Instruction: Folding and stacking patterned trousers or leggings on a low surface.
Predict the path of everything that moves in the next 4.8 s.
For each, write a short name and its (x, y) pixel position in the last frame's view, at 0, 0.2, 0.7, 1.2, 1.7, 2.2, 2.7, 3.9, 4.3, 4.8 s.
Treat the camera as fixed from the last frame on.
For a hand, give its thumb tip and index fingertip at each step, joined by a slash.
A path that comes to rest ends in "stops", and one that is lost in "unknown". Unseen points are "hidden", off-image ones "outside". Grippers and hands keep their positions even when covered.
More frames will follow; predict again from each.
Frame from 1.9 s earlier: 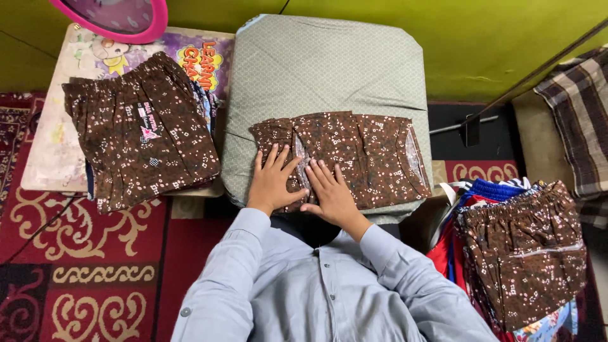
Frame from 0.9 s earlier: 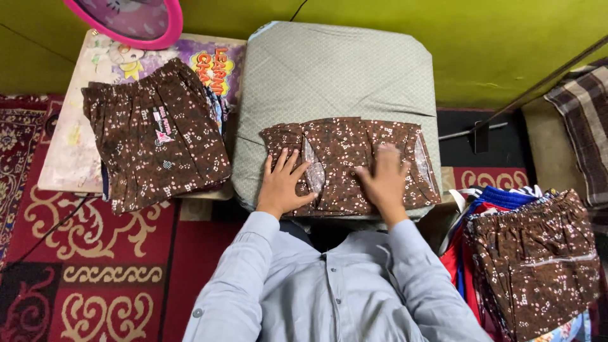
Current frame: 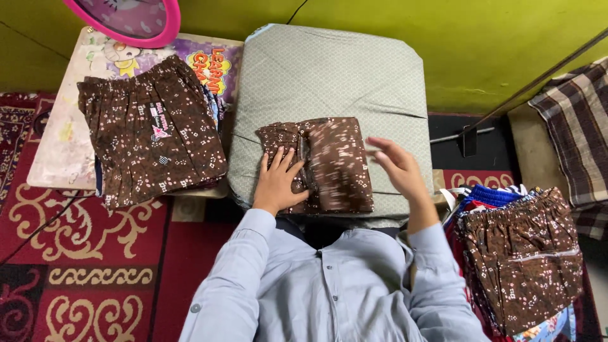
brown floral shorts: (318, 165) (315, 164) (313, 166) (312, 165) (310, 165) (310, 164) (304, 126) (316, 161) stops
left hand: (307, 194)/(302, 162) (310, 192)/(304, 161) (312, 195)/(303, 160) (309, 192)/(302, 160) (307, 193)/(300, 161) (303, 192)/(296, 166) (296, 130)/(298, 121) (317, 189)/(302, 158) (316, 191)/(302, 158) (316, 179)/(302, 156)
right hand: (377, 154)/(371, 137) (333, 174)/(348, 149) (327, 154)/(348, 131) (315, 141)/(337, 118) (322, 170)/(340, 141) (349, 179)/(363, 164) (332, 172)/(328, 173) (319, 135)/(317, 117) (328, 144)/(323, 140) (345, 168)/(340, 164)

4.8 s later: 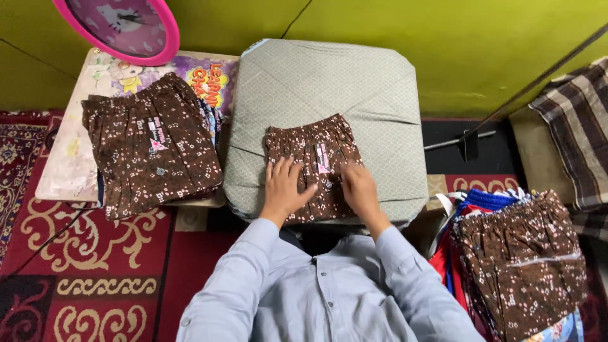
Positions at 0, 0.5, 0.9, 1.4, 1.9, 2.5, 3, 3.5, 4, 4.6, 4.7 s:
brown floral shorts: (313, 169) (311, 170) (312, 172) (322, 170) (238, 113) (171, 136) (151, 136) stops
brown floral shorts: (521, 260) (521, 260) (521, 260) (521, 260) (521, 260) (521, 260) (521, 260) (544, 245) (418, 160) (327, 181) (327, 181)
left hand: (316, 187)/(302, 165) (326, 182)/(311, 151) (306, 189)/(279, 162) (295, 188)/(280, 164) (187, 138)/(170, 107) (189, 179)/(145, 148) (379, 203)/(392, 187) (488, 224)/(485, 226) (377, 169)/(374, 171) (284, 213)/(282, 209) (284, 212)/(282, 209)
right hand: (344, 176)/(339, 172) (332, 158)/(337, 140) (338, 174)/(354, 154) (353, 188)/(363, 159) (278, 135)/(264, 105) (237, 182)/(225, 157) (446, 228)/(452, 221) (484, 262)/(492, 261) (416, 202)/(418, 202) (314, 208)/(313, 192) (325, 200)/(326, 193)

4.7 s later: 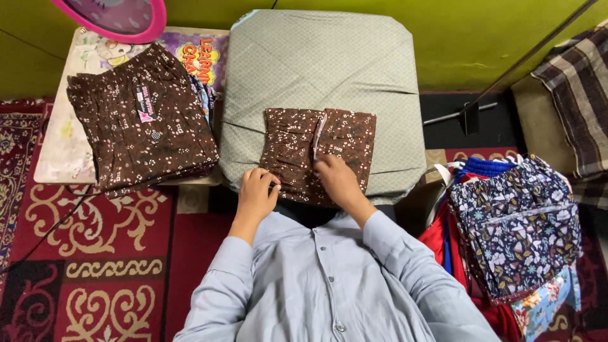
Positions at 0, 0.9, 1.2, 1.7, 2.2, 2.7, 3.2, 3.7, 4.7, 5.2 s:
brown floral shorts: (318, 155) (347, 155) (343, 154) (334, 160) (350, 46) (329, 113) (329, 125) (332, 126) (323, 126) (324, 123)
left hand: (278, 189)/(276, 186) (276, 155)/(268, 148) (265, 141)/(260, 137) (252, 178)/(250, 173) (232, 44)/(234, 38) (256, 150)/(249, 157) (258, 168)/(243, 163) (260, 171)/(250, 160) (304, 180)/(289, 133) (306, 176)/(289, 130)
right hand: (319, 176)/(319, 169) (416, 168)/(423, 160) (421, 166)/(427, 162) (398, 172)/(406, 165) (464, 37)/(469, 33) (407, 171)/(410, 164) (400, 191)/(411, 183) (427, 177)/(421, 172) (346, 152)/(362, 128) (360, 121)/(372, 100)

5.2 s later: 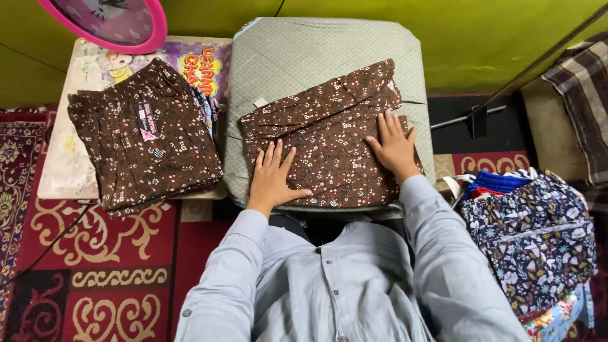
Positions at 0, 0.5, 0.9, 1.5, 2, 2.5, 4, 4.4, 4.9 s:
brown floral shorts: (330, 143) (330, 140) (327, 173) (323, 179) (321, 182) (323, 180) (325, 174) (325, 175) (323, 188)
left hand: (311, 196)/(293, 148) (303, 198)/(304, 189) (273, 207)/(273, 209) (265, 175)/(252, 159) (256, 155)/(241, 143) (266, 151)/(261, 133) (303, 163)/(283, 127) (302, 159)/(283, 125) (273, 143)/(251, 115)
right hand: (366, 137)/(379, 115) (371, 212)/(369, 180) (381, 254)/(392, 259) (394, 154)/(408, 140) (402, 159)/(415, 146) (384, 108)/(380, 102) (299, 165)/(299, 134) (367, 102)/(373, 85) (383, 157)/(390, 147)

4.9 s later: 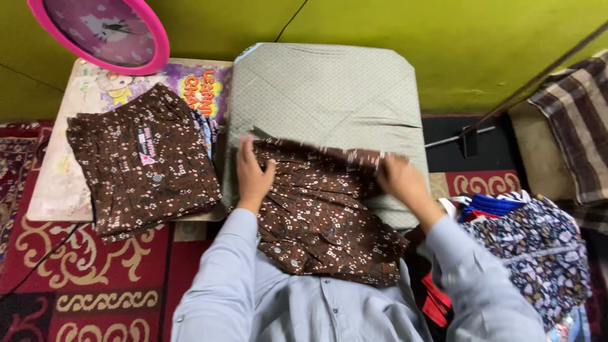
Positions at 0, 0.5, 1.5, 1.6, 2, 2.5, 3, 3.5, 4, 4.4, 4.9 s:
brown floral shorts: (323, 207) (329, 209) (329, 152) (326, 156) (329, 157) (324, 156) (324, 157) (323, 168) (318, 189) stops
left hand: (273, 162)/(250, 136) (254, 146)/(248, 141) (261, 208)/(263, 205) (260, 212)/(259, 208) (315, 204)/(307, 172) (315, 204)/(305, 173) (335, 212)/(314, 183) (311, 231)/(314, 228) (300, 180)/(295, 158) (300, 173)/(292, 145) (301, 175)/(286, 147)
right hand: (381, 175)/(388, 166) (380, 188)/(384, 177) (428, 218)/(428, 212) (424, 227)/(423, 218) (313, 205)/(317, 180) (350, 190)/(370, 166) (371, 160)/(377, 141) (391, 190)/(390, 190) (392, 163)/(401, 155) (318, 175)/(321, 150) (360, 145)/(378, 125)

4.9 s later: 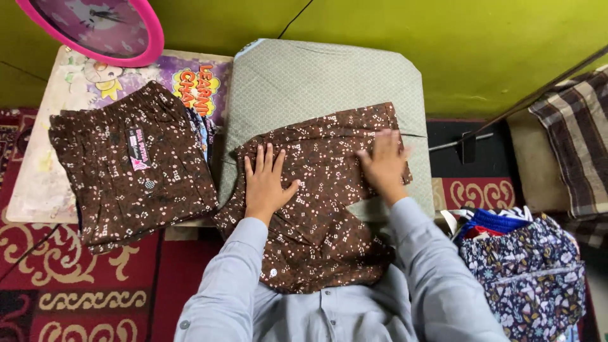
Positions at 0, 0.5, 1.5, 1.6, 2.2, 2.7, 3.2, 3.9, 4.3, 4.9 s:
brown floral shorts: (312, 198) (316, 200) (311, 185) (330, 140) (322, 153) (329, 157) (323, 155) (320, 153) (315, 212) (310, 202)
left hand: (297, 181)/(283, 151) (300, 182)/(284, 152) (227, 126)/(229, 121) (206, 100)/(206, 92) (263, 222)/(265, 219) (311, 208)/(298, 178) (310, 216)/(297, 181) (324, 226)/(321, 221) (268, 235)/(271, 236) (299, 195)/(282, 161)
right hand: (359, 151)/(379, 132) (361, 123)/(367, 102) (389, 179)/(392, 172) (442, 133)/(446, 130) (415, 230)/(415, 218) (306, 212)/(314, 184) (330, 200)/(341, 175) (383, 162)/(387, 152) (391, 232)/(393, 227) (357, 170)/(374, 148)

